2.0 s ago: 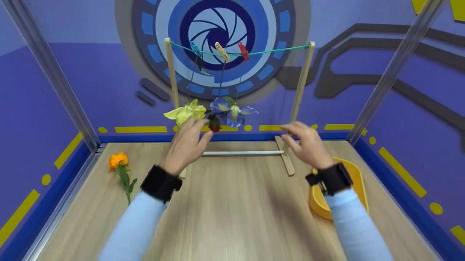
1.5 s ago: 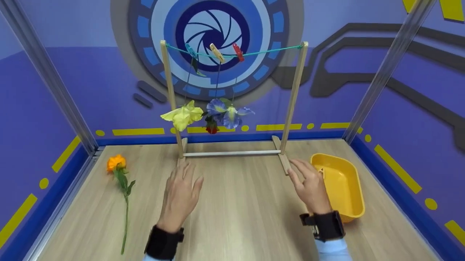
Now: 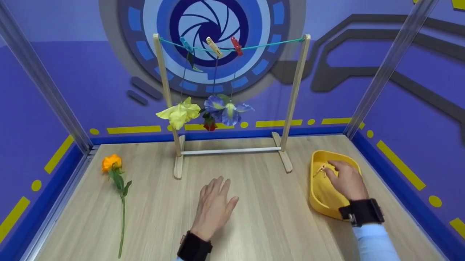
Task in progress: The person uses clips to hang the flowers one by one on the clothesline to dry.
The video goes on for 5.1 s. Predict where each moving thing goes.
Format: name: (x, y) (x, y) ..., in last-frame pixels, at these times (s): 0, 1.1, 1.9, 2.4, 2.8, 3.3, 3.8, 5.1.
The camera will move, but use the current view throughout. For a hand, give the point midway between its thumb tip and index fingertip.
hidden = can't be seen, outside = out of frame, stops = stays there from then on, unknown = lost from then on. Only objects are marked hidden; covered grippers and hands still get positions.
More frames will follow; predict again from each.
wooden clothespin: (320, 171) (320, 170) (327, 158) (295, 165) (269, 182) (248, 199) (245, 200) (243, 195)
left hand: (236, 190) (272, 196) (258, 193) (240, 193) (234, 197) (241, 201) (243, 203) (243, 199)
right hand: (328, 167) (328, 175) (332, 163) (300, 165) (274, 180) (252, 196) (249, 195) (248, 195)

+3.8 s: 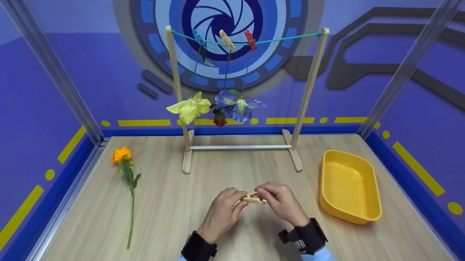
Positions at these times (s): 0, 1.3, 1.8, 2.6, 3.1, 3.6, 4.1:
wooden clothespin: (254, 199) (252, 194) (253, 194) (262, 188) (266, 185) (270, 183) (271, 182)
left hand: (251, 201) (252, 198) (253, 199) (217, 192) (162, 185) (138, 183) (137, 192)
right hand: (258, 194) (257, 193) (258, 196) (264, 190) (268, 188) (272, 186) (273, 186)

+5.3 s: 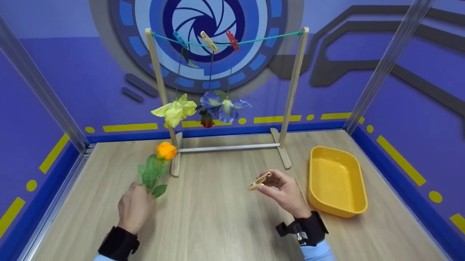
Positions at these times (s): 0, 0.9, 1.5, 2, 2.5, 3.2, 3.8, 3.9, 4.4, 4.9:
wooden clothespin: (259, 181) (267, 176) (270, 175) (270, 175) (270, 175) (270, 175) (271, 174) (272, 175) (272, 174) (275, 172)
orange rose with stem: (149, 183) (209, 185) (233, 192) (234, 199) (232, 205) (230, 208) (230, 207) (230, 207) (229, 209) (224, 215)
left hand: (150, 199) (202, 189) (226, 194) (228, 198) (227, 202) (213, 203) (213, 204) (213, 205) (214, 200) (221, 195)
right hand: (261, 185) (270, 181) (272, 180) (272, 180) (272, 180) (272, 179) (273, 179) (273, 179) (274, 178) (278, 173)

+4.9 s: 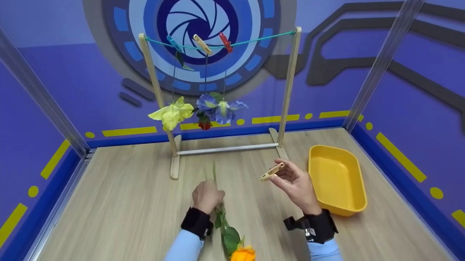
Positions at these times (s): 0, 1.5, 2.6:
wooden clothespin: (272, 172) (293, 143) hidden
orange rose with stem: (221, 216) (254, 139) hidden
left hand: (219, 197) (259, 126) unknown
right hand: (275, 173) (296, 143) unknown

